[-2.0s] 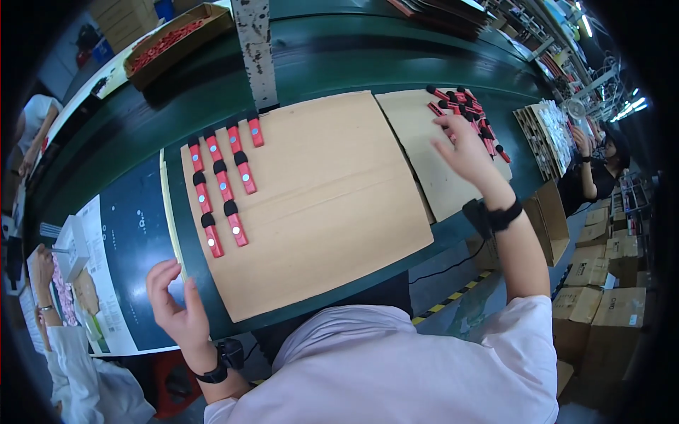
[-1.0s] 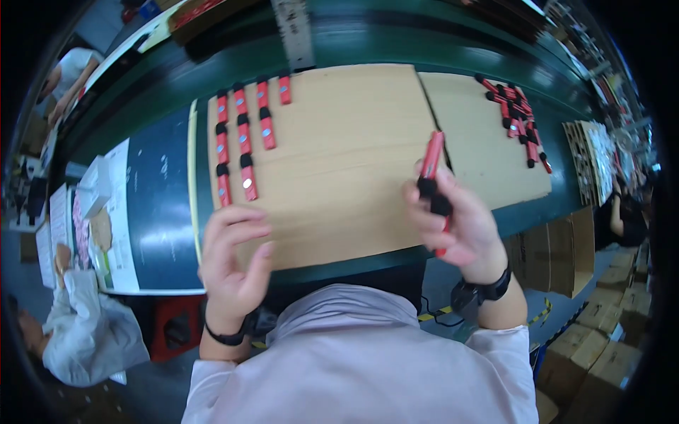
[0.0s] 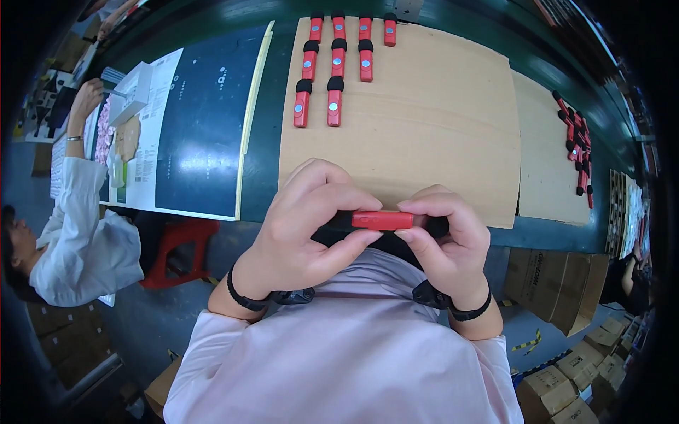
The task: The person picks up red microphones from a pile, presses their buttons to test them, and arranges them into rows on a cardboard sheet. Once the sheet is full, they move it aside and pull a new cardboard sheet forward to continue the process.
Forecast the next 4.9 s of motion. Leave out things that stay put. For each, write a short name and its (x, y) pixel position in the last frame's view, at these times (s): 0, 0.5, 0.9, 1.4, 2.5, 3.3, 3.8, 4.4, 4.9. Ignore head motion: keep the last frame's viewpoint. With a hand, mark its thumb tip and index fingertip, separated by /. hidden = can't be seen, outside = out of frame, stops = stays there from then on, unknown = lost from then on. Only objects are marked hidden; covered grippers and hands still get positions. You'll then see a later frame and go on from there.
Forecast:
red microphone with black foam tip: (373, 220) (378, 219) (375, 223) (381, 212) (382, 71) (392, 68) (389, 63) stops
red microphone with black foam tip: (435, 226) (439, 227) (437, 229) hidden (475, 204) (468, 201) (417, 195) (397, 212) (398, 218)
left hand: (367, 232)/(368, 200) (355, 237)/(349, 200) (368, 239)/(367, 207) (362, 223)/(355, 196) (382, 53)/(378, 44) (389, 93)/(391, 71) (386, 210)/(398, 177) (379, 225)/(382, 194) (378, 231)/(384, 204)
right hand: (397, 233)/(405, 205) (397, 233)/(406, 204) (394, 236)/(402, 209) (410, 220)/(410, 209) (473, 213)/(473, 181) (462, 214)/(466, 184) (418, 216)/(424, 176) (405, 223)/(413, 196) (406, 229)/(410, 205)

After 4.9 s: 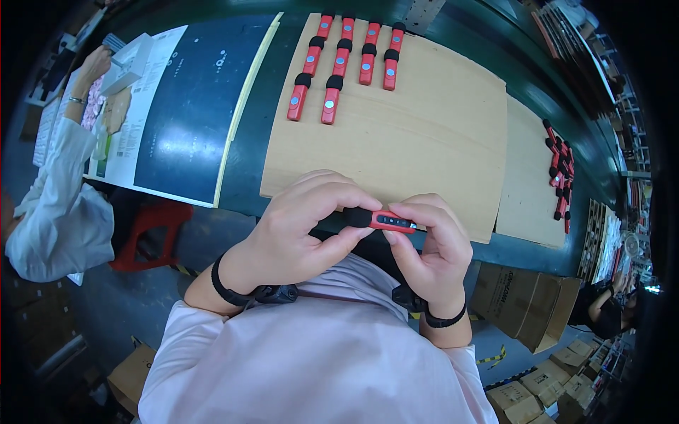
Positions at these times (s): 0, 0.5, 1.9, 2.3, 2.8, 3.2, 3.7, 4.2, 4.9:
red microphone with black foam tip: (381, 220) (384, 220) (400, 227) (405, 224) (558, 118) hidden hidden hidden hidden
left hand: (359, 232)/(370, 205) (372, 233)/(377, 206) (384, 237)/(392, 202) (392, 239)/(400, 206) (283, 131)/(281, 101) (201, 129)/(206, 126) (197, 125)/(205, 125) (194, 119)/(203, 119) unknown

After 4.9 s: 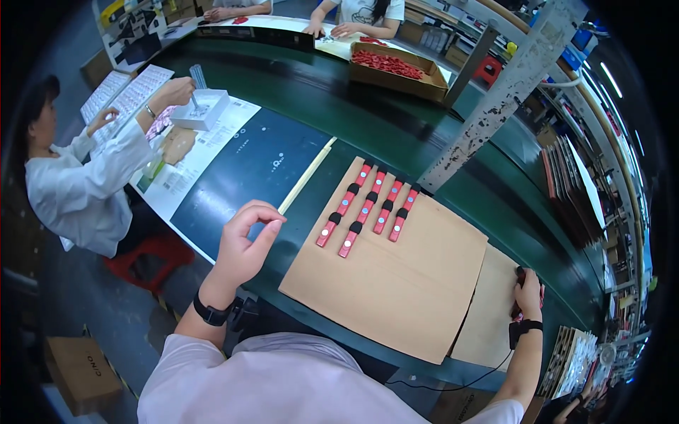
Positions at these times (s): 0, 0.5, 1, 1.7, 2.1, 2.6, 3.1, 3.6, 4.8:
red microphone with black foam tip: hidden hidden (404, 339) (356, 332) (357, 335) (358, 335) (363, 346) (412, 260) (427, 205)
red microphone with black foam tip: hidden hidden (421, 350) (393, 351) (395, 354) (395, 349) (403, 345) (441, 249) (387, 294)
right hand: (521, 285)/(524, 270) (548, 297)/(548, 284) (398, 343)/(412, 330) (360, 344)/(377, 329) (362, 347)/(379, 334) (363, 346)/(377, 333) (369, 351)/(386, 327) (418, 249)/(419, 240) (359, 306)/(394, 241)

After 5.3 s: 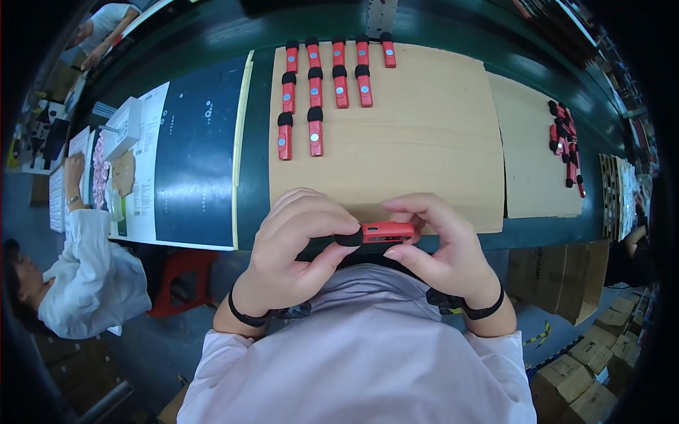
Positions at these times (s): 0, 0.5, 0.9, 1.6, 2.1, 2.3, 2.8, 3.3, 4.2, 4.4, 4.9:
red microphone with black foam tip: (377, 233) (385, 240) (382, 245) (381, 241) (380, 239) (382, 240) (384, 227) (405, 216) (414, 61) stops
left hand: (352, 249)/(350, 225) (363, 259)/(356, 237) (373, 258)/(374, 227) (364, 251)/(372, 229) (376, 253)/(375, 226) (378, 252)/(375, 226) (378, 239)/(377, 211) (372, 221)/(384, 199) (235, 169)/(240, 158) (254, 165)/(252, 147) (268, 162)/(260, 138)
right hand: (387, 257)/(387, 204) (394, 255)/(397, 222) (390, 258)/(392, 229) (387, 251)/(394, 225) (391, 250)/(396, 224) (392, 249)/(398, 225) (389, 247)/(403, 228) (416, 223)/(414, 178) (415, 48)/(416, 43) (403, 53)/(397, 31) (399, 74)/(382, 38)

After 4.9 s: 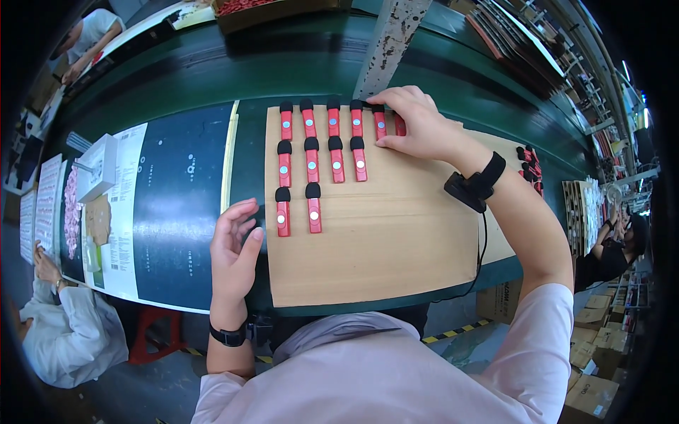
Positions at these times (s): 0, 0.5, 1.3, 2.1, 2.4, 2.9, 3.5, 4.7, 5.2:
red microphone with black foam tip: hidden hidden hidden hidden (525, 225) (375, 288) (363, 297) (373, 299) (371, 294)
red microphone with black foam tip: hidden hidden hidden hidden (530, 230) (402, 286) (412, 280) (428, 295) (430, 302)
red microphone with black foam tip: hidden hidden hidden hidden (525, 247) (424, 296) (426, 287) (440, 302) (442, 307)
left hand: (260, 230)/(250, 204) (258, 230)/(248, 200) (194, 228)/(199, 203) (186, 236)/(190, 208) (198, 243)/(204, 215) (378, 301)/(380, 270) (355, 307)/(351, 284) (372, 317)/(364, 289) (374, 305)/(373, 283)
right hand: (386, 139)/(373, 101) (402, 142)/(390, 101) (543, 211)/(550, 200) (536, 216)/(535, 208) (534, 226)/(522, 215) (401, 294)/(402, 280) (392, 303)/(382, 282) (392, 314)/(399, 287) (389, 305)/(400, 292)

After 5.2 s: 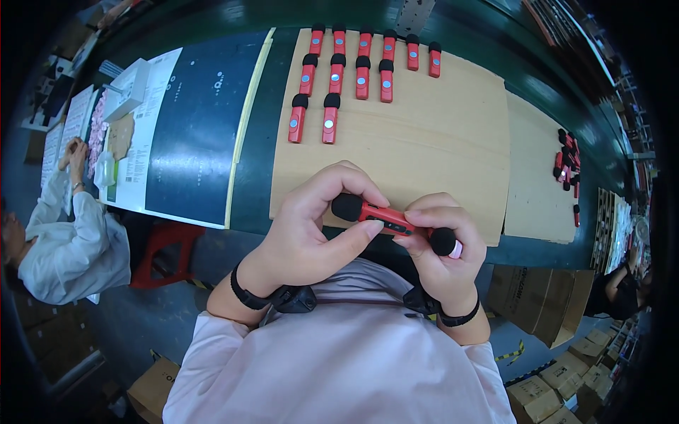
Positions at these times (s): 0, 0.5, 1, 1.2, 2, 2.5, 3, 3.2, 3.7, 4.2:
red microphone with black foam tip: (375, 214) (372, 179) (243, 112) (250, 120) (247, 125) stops
red microphone with black foam tip: (441, 241) (434, 234) (457, 230) (442, 223) (373, 227) (371, 237) (379, 238) (388, 234) (475, 83) (457, 80)
red microphone with black foam tip: (454, 250) (448, 248) (469, 247) (469, 244) (429, 234) (432, 252) (438, 246) (442, 244) (499, 103) (472, 102)
left hand: (375, 228)/(379, 199) (366, 190)/(371, 165) (244, 122)/(238, 114) (249, 125)/(244, 119) (350, 247)/(350, 219) (361, 252)/(363, 223) (364, 247)/(376, 224) (360, 241)/(374, 217) (285, 185)/(272, 148) (294, 187)/(278, 137)
right hand: (394, 235)/(409, 217) (400, 224)/(417, 215) (439, 233)/(440, 217) (434, 233)/(441, 217) (383, 242)/(392, 217) (385, 251)/(394, 226) (394, 249)/(399, 219) (403, 242)/(401, 219) (486, 100)/(486, 87) (466, 105)/(468, 95)

